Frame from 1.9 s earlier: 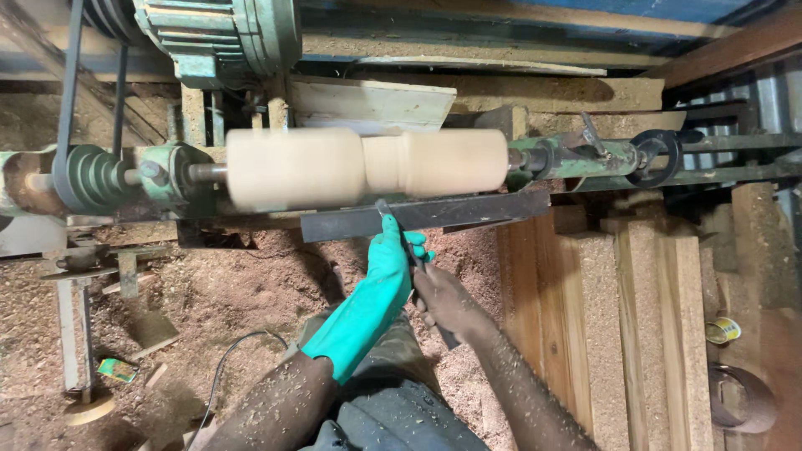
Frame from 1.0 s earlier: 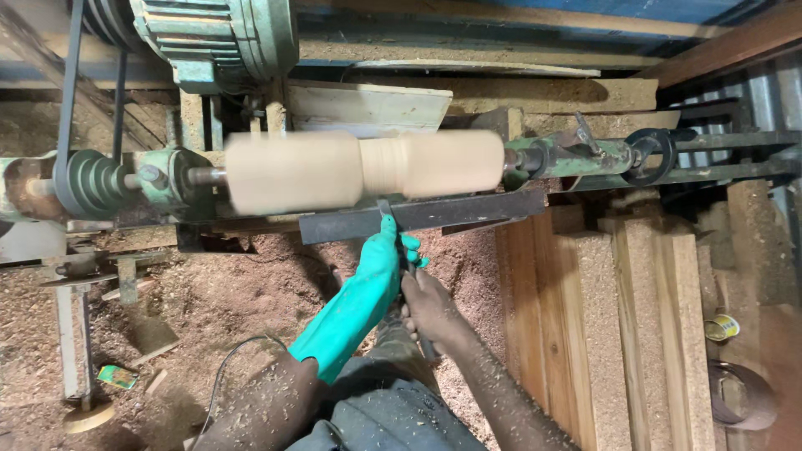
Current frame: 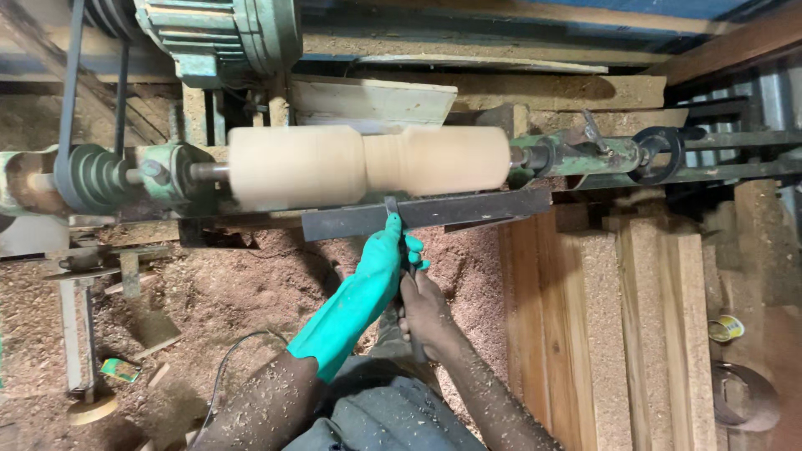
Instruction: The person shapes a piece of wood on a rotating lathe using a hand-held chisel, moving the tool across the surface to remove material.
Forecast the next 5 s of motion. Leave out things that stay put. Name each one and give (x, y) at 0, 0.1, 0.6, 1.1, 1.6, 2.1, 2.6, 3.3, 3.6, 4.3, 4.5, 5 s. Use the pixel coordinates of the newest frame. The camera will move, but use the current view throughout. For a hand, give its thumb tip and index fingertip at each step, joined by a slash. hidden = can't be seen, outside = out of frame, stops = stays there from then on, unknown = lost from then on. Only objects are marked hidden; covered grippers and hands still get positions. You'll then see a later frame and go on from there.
dark metal chisel: (406, 273) (412, 272) (397, 279) (413, 278) (399, 278) (412, 277) (431, 272) (400, 273) (402, 272) (401, 271) (398, 273) (390, 280)
left hand: (392, 216)/(412, 242) (394, 215)/(417, 241) (393, 215)/(414, 239) (401, 218)/(422, 246) (404, 216)/(424, 244) (406, 217)/(422, 239) (403, 216)/(429, 238) (384, 223)/(401, 235) (380, 221)/(407, 242) (376, 219)/(402, 238) (378, 220)/(404, 244) (385, 223)/(407, 239)
right hand: (405, 274)/(395, 284) (411, 272)/(404, 285) (394, 274)/(388, 286) (413, 279)/(404, 288) (397, 274)/(390, 282) (411, 276)/(399, 284) (428, 271)/(422, 284) (401, 277)/(395, 286) (400, 273)/(396, 288) (397, 272)/(393, 286) (395, 271)/(392, 289) (384, 280)/(378, 288)

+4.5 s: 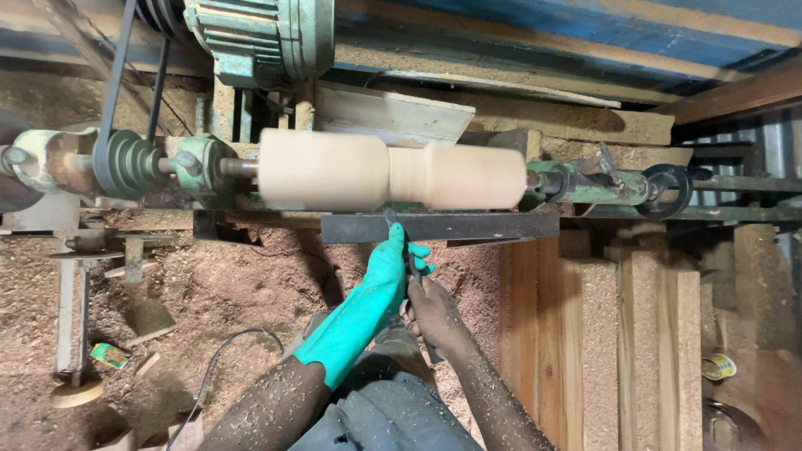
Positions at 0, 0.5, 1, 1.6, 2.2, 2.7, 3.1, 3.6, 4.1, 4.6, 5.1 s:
dark metal chisel: (412, 281) (404, 287) (412, 284) (451, 284) (446, 283) (456, 275) (438, 292) (456, 287) (465, 306) (461, 296) (459, 289)
left hand: (396, 227)/(420, 253) (404, 231)/(422, 249) (404, 227)/(421, 245) (432, 225)/(450, 243) (455, 229)/(467, 250) (432, 223)/(451, 239) (436, 235)/(453, 248) (431, 240)/(445, 248) (416, 287)/(419, 290) (463, 243)/(478, 252) (451, 236)/(464, 248)
right hand: (412, 278)/(406, 296) (401, 287)/(392, 294) (410, 284)/(403, 297) (455, 281)/(448, 297) (445, 283)/(438, 290) (462, 274)/(460, 293) (444, 293)/(436, 306) (458, 293)/(453, 304) (468, 314)/(456, 328) (467, 297)/(452, 298) (467, 289)/(455, 298)

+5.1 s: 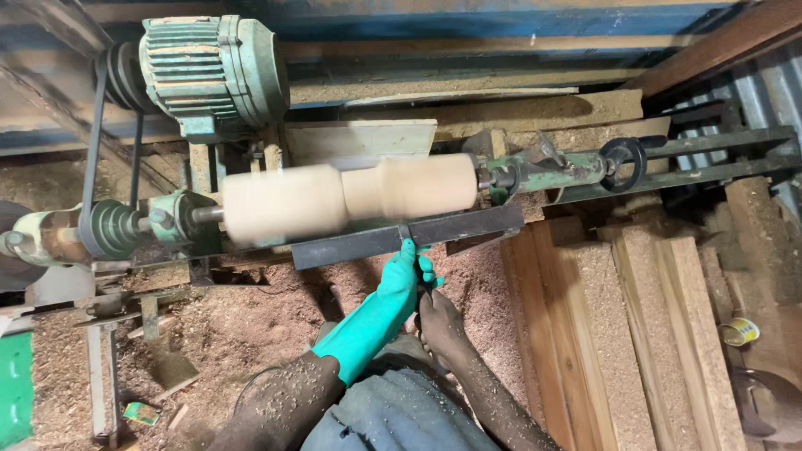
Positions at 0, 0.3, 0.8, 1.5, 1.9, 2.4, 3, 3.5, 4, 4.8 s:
dark metal chisel: (421, 291) (418, 290) (417, 292) (438, 290) (436, 291) (424, 289) (416, 292) (424, 291) (435, 290) (442, 290)
left hand: (407, 241)/(423, 251) (402, 242)/(417, 254) (402, 245)/(417, 257) (427, 238)/(441, 254) (422, 239)/(440, 251) (409, 241)/(428, 252) (398, 240)/(417, 250) (407, 240)/(421, 257) (422, 237)/(435, 253) (428, 236)/(442, 250)
right hand: (423, 289)/(416, 300) (419, 290)/(408, 305) (419, 296)/(412, 308) (440, 288)/(434, 296) (437, 288)/(429, 302) (425, 289)/(417, 305) (415, 289)/(407, 306) (424, 290)/(416, 300) (437, 289)/(429, 301) (443, 289)/(437, 302)

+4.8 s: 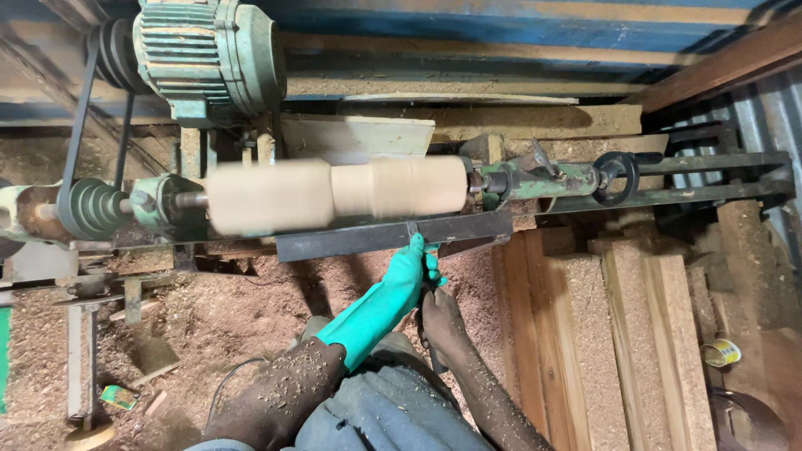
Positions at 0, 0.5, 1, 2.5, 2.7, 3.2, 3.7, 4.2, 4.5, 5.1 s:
dark metal chisel: (426, 292) (418, 291) (405, 292) (416, 288) (421, 287) (427, 285) (406, 284) (390, 283) (392, 281) (414, 285)
left hand: (417, 236)/(430, 251) (406, 234)/(420, 253) (393, 237)/(412, 252) (408, 234)/(418, 248) (412, 233)/(422, 250) (420, 232)/(431, 251) (398, 232)/(416, 249) (379, 234)/(396, 250) (379, 233)/(398, 250) (405, 231)/(418, 249)
right hand: (427, 291)/(420, 304) (416, 285)/(410, 302) (404, 289)/(398, 305) (418, 289)/(411, 295) (424, 288)/(416, 297) (427, 278)/(416, 289) (405, 285)/(397, 299) (389, 284)/(383, 297) (392, 282)/(385, 289) (412, 279)/(404, 295)

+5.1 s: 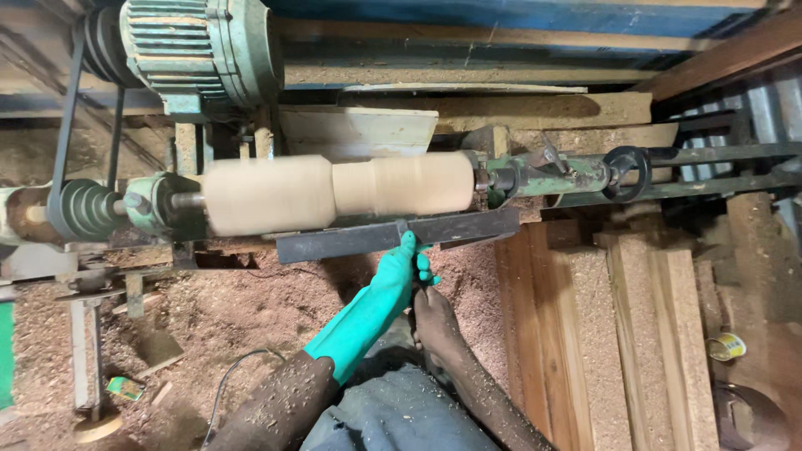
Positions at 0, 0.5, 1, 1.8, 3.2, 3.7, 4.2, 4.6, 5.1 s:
left hand: (408, 233)/(422, 251) (420, 238)/(434, 253) (409, 239)/(428, 255) (398, 239)/(414, 255) (389, 234)/(409, 250) (380, 237)/(398, 254) (386, 236)/(402, 253) (401, 236)/(420, 250) (405, 233)/(425, 253)

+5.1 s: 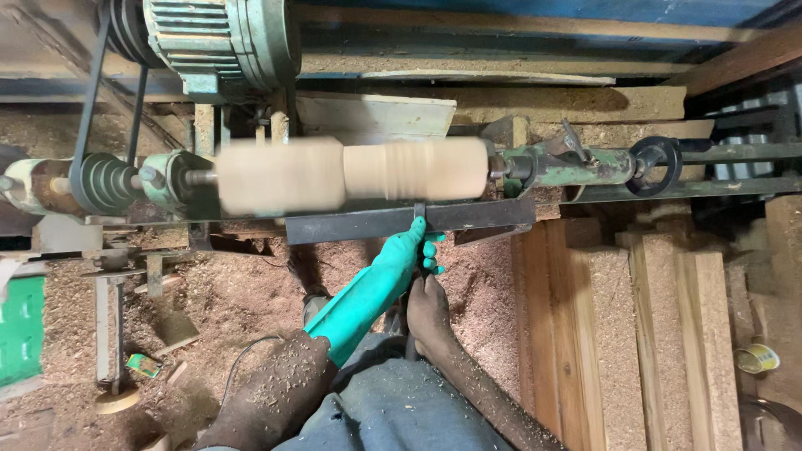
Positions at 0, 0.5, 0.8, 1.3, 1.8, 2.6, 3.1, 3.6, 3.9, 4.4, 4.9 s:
left hand: (419, 218)/(439, 239) (415, 220)/(436, 236) (411, 220)/(433, 238) (404, 220)/(422, 239) (398, 219)/(424, 239) (418, 227)/(438, 243) (422, 218)/(443, 234) (413, 220)/(431, 238) (402, 221)/(421, 238) (395, 218)/(417, 236) (417, 219)/(431, 239)
right hand: (417, 274)/(405, 282) (425, 274)/(417, 286) (426, 271)/(422, 286) (423, 267)/(415, 278) (422, 261)/(423, 281) (427, 280)/(414, 289) (425, 272)/(415, 278) (423, 270)/(415, 284) (416, 267)/(411, 284) (416, 261)/(417, 282) (426, 268)/(419, 285)

